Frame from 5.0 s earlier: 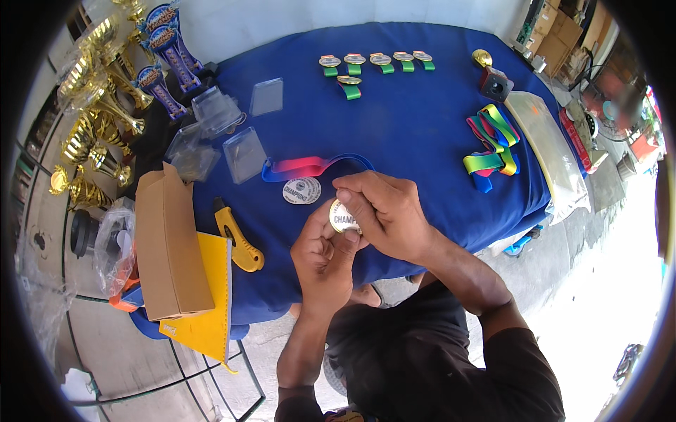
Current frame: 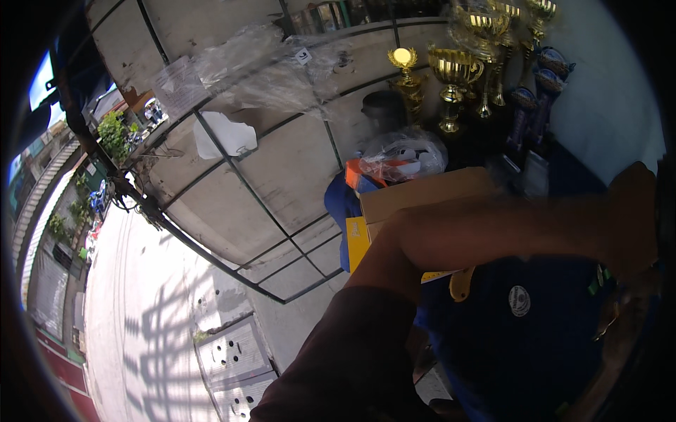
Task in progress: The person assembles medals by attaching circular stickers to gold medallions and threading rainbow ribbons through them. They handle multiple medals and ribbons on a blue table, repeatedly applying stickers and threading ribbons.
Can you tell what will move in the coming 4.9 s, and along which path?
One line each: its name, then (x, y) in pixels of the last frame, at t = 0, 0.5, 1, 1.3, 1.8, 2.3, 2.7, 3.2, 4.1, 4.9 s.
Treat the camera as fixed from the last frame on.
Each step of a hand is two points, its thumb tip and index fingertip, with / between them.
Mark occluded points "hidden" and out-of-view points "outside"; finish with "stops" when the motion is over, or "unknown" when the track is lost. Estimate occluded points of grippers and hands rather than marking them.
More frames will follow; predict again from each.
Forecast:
gold champion medal with rainbow ribbon: (604, 330) (617, 342) (614, 341) (598, 345) (595, 324) (605, 316) (604, 330) (613, 324) (611, 336) (625, 330)
right hand: (630, 305)/(635, 276) (640, 310)/(643, 291) unknown

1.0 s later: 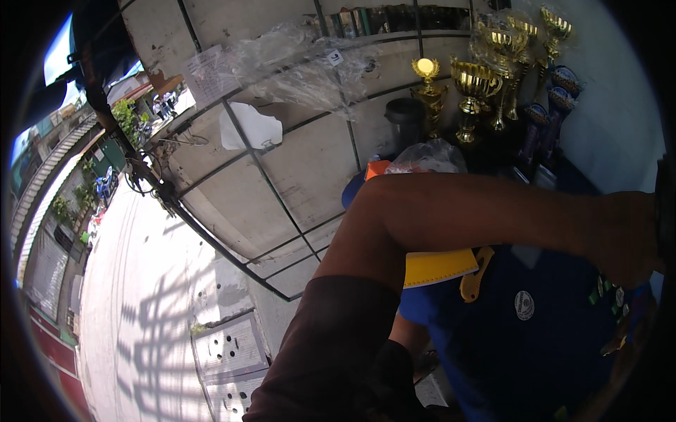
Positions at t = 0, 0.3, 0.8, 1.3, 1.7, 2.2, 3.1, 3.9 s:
gold champion medal with rainbow ribbon: (613, 345) (597, 350) (594, 329) (604, 324) (603, 336) (611, 331) (609, 340) (624, 330)
left hand: (631, 266)/(631, 259) (616, 281)/(617, 272) (627, 274)/(636, 262) unknown

